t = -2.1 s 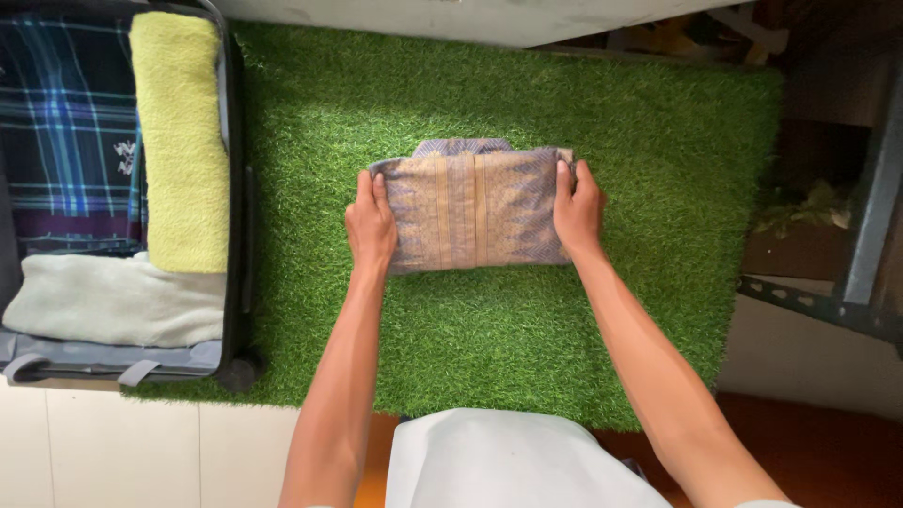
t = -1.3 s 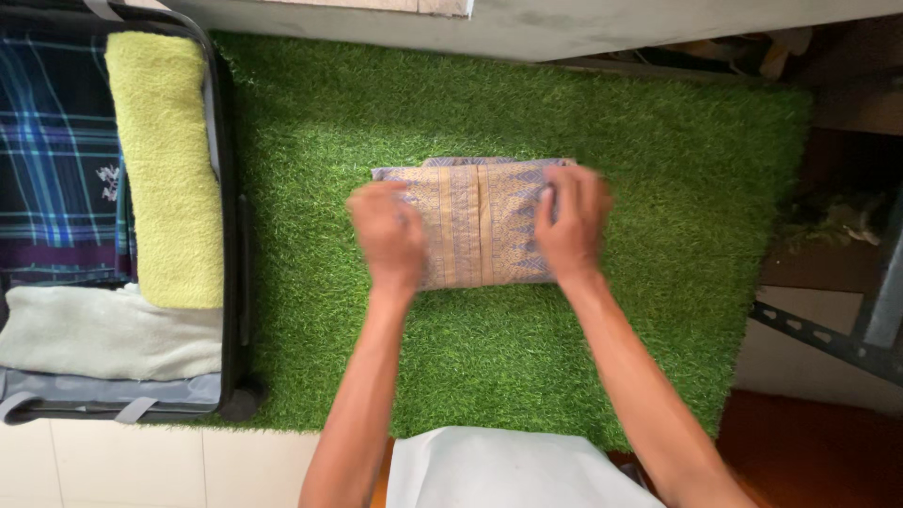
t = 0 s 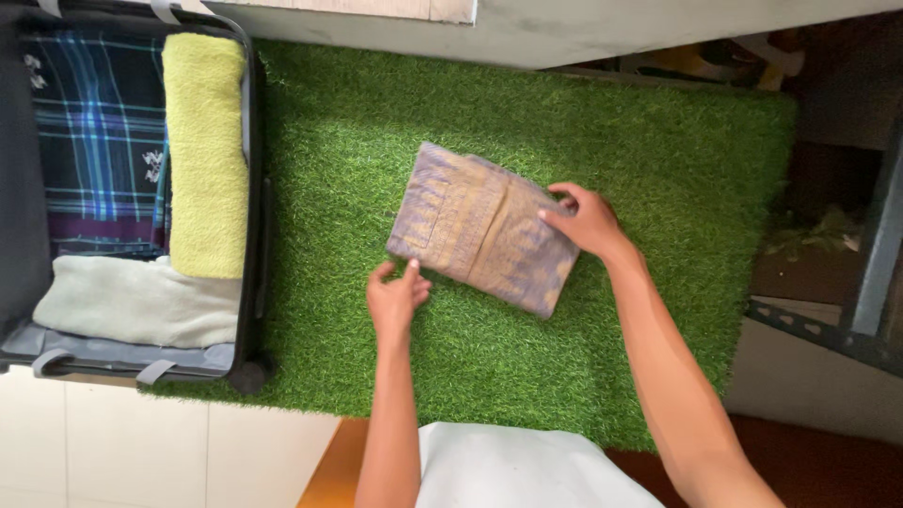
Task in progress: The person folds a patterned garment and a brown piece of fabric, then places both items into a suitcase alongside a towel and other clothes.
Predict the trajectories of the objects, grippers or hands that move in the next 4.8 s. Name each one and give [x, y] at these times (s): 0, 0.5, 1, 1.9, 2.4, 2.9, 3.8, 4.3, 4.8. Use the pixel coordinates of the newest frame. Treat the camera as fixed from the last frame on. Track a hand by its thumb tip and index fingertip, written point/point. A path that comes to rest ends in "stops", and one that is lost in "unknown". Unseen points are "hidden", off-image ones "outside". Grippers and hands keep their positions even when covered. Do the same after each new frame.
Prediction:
folded tan and purple patterned garment: [484, 229] [494, 276] [496, 312] [250, 319] [84, 208] [67, 131] [35, 114] [90, 125] [110, 134]
left hand: [413, 264]/[393, 263] [465, 282]/[457, 270] [485, 309]/[468, 268] [189, 353]/[188, 270] [54, 246]/[81, 198] [33, 161]/[49, 136] [22, 129]/outside [118, 113]/[65, 60] [138, 108]/[106, 64]
right hand: [542, 218]/[550, 193] [540, 320]/[543, 312] [560, 315]/[552, 308] [337, 309]/[348, 246] [116, 190]/[144, 158] [110, 110]/[132, 90] [118, 118]/[133, 107] [156, 126]/[168, 118] [155, 126]/[176, 108]

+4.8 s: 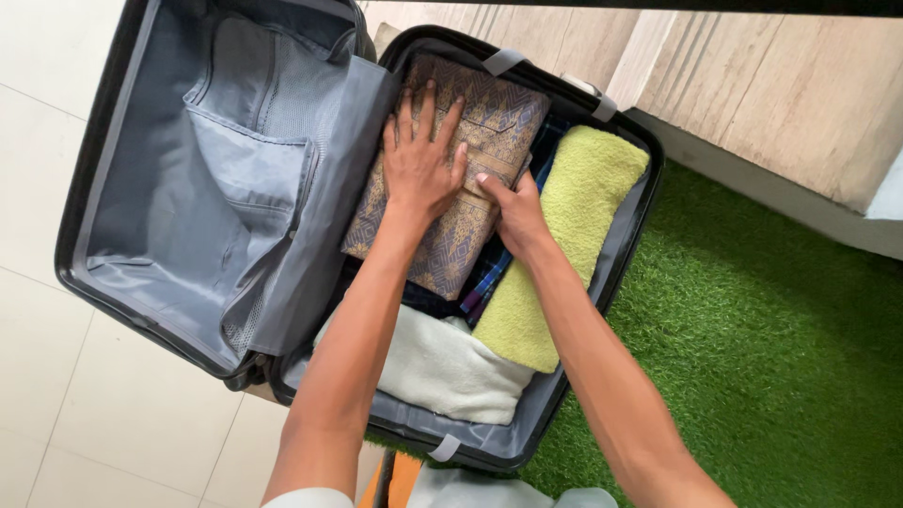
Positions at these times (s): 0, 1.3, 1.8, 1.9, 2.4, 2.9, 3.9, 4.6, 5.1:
folded tan and purple patterned garment: [449, 172] [444, 171] [440, 157] stops
left hand: [463, 146]/[459, 97] [468, 141]/[465, 84] [420, 202]/[420, 154] [409, 229]/[411, 181] [379, 333]/[384, 289] [526, 468]/[545, 431] [588, 489]/[600, 451] outside outside
right hand: [481, 175]/[488, 155] [467, 166]/[479, 112] [420, 240]/[432, 186] [410, 268]/[418, 216] [413, 366]/[389, 331] [507, 437]/[505, 412] outside/[661, 489] outside outside

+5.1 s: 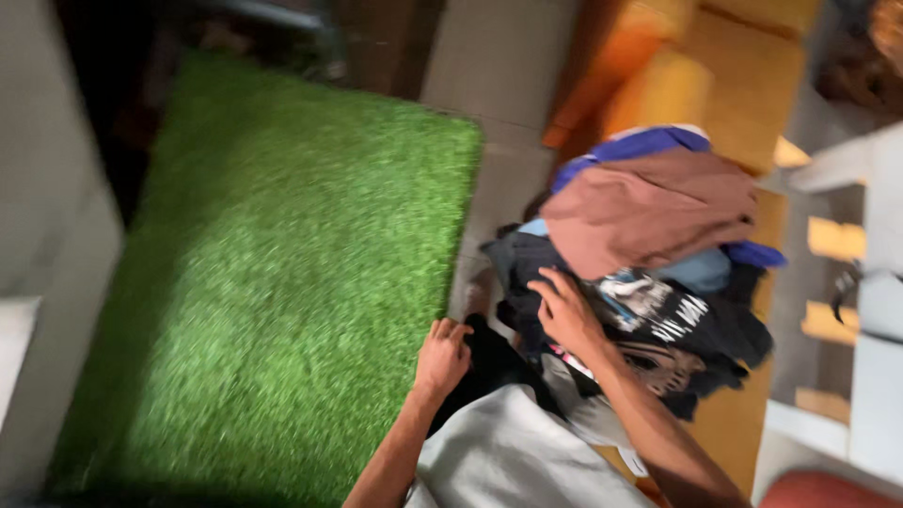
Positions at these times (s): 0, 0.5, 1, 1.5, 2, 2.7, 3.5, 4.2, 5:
brown rectangular fabric: [649, 209] [697, 254] [735, 258] [742, 264] [588, 208] [429, 131] [134, 163] [350, 295] [220, 226]
left hand: [463, 347]/[469, 331] [618, 317]/[622, 276] [678, 264]/[694, 258] [743, 183]/[749, 181] [615, 66]/[607, 81] [157, 157]/[209, 155] outside outside outside
right hand: [543, 303]/[532, 286] [686, 299]/[679, 266] [705, 280]/[712, 270] [779, 226]/[789, 219] [779, 228]/[778, 202] [831, 122]/[834, 120] [660, 54]/[657, 52] [629, 154]/[621, 164] outside

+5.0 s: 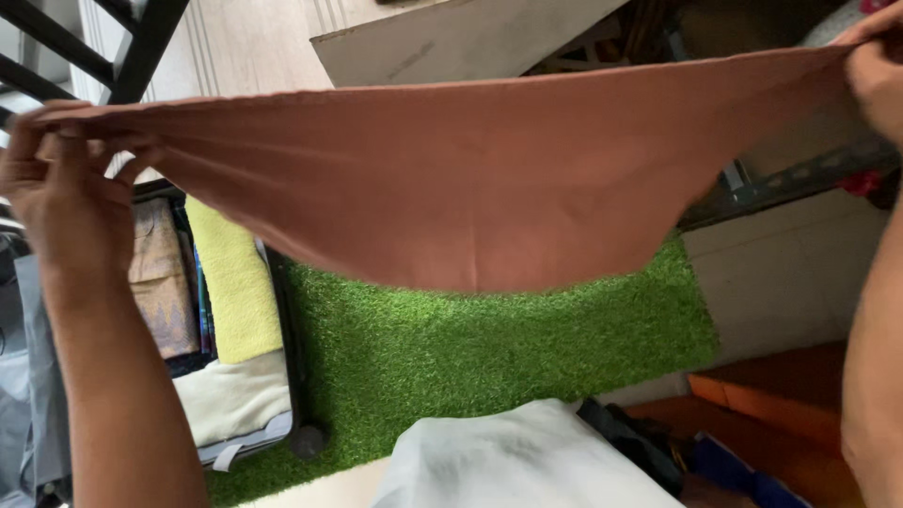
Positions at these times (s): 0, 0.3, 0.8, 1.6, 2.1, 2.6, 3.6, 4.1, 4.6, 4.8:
brown rectangular fabric: [473, 183] [466, 144] [481, 227] [482, 264] [479, 267] [474, 266] [482, 265] [476, 260] [475, 270] [475, 270]
left hand: [76, 128]/[85, 120] [58, 234]/[93, 229] [277, 374]/[281, 365] [336, 423]/[332, 420] [410, 351]/[397, 319] [373, 284]/[356, 256] [314, 222]/[307, 220] [290, 202]/[283, 198] [447, 254]/[425, 226] [404, 264]/[382, 238]
right hand: [859, 53]/[842, 57] [800, 157]/[789, 161] [715, 280]/[702, 273] [674, 351]/[667, 342] [542, 319]/[533, 290] [485, 297]/[478, 262] [576, 159]/[569, 133] [602, 128]/[603, 126] [472, 253]/[464, 220] [511, 248]/[506, 215]

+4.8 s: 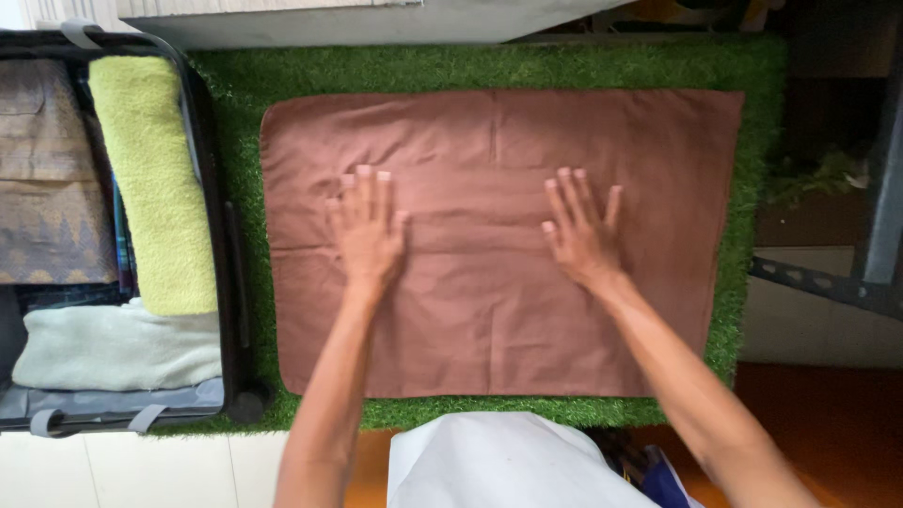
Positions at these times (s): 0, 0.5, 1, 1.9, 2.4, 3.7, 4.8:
brown rectangular fabric: [495, 243] [495, 243] [495, 243] [492, 223] [497, 198] [490, 181] [493, 183]
left hand: [405, 215]/[383, 174] [317, 293]/[303, 251] [457, 402]/[460, 344] [263, 351]/[267, 337] [225, 168]/[233, 166] [249, 108]/[245, 117] [343, 240]/[317, 206]
right hand: [546, 227]/[553, 183] [650, 284]/[674, 247] [514, 395]/[503, 346] [732, 331]/[723, 311] [778, 164]/[767, 189] [734, 97]/[736, 119] [589, 205]/[603, 162]

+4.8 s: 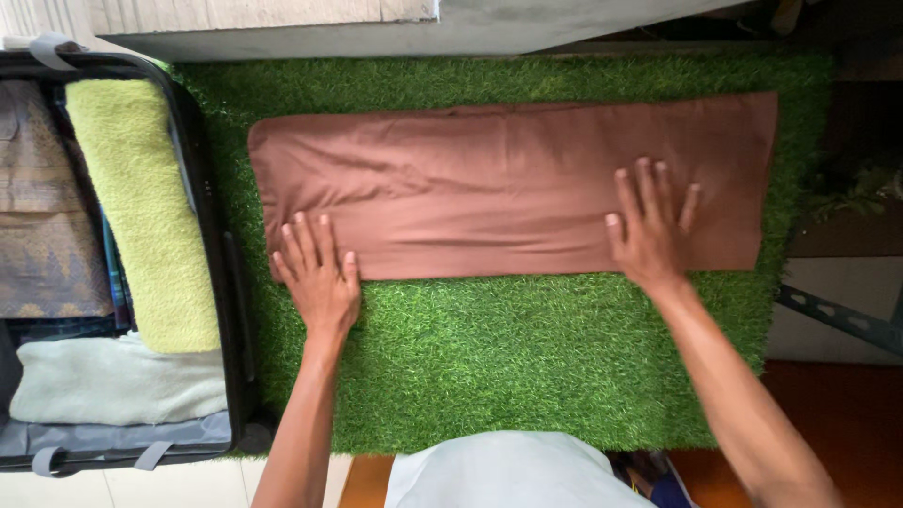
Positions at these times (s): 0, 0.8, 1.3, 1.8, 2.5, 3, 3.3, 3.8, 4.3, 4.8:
left hand: [350, 251]/[323, 215] [435, 129]/[424, 110] [413, 130]/[399, 126] [381, 124]/[362, 121] [278, 145]/[276, 135] [275, 140]/[266, 113] [302, 126]/[290, 117] [299, 126]/[286, 124] [279, 109]/[276, 107] [270, 102]/[268, 105]
right hand: [609, 215]/[625, 171] [600, 122]/[614, 114] [609, 119]/[609, 95] [620, 107]/[645, 123] [730, 120]/[749, 105] [781, 101]/[790, 96] [798, 106]/[801, 97] [779, 127]/[779, 129] [782, 111]/[787, 114] [790, 103]/[786, 110]

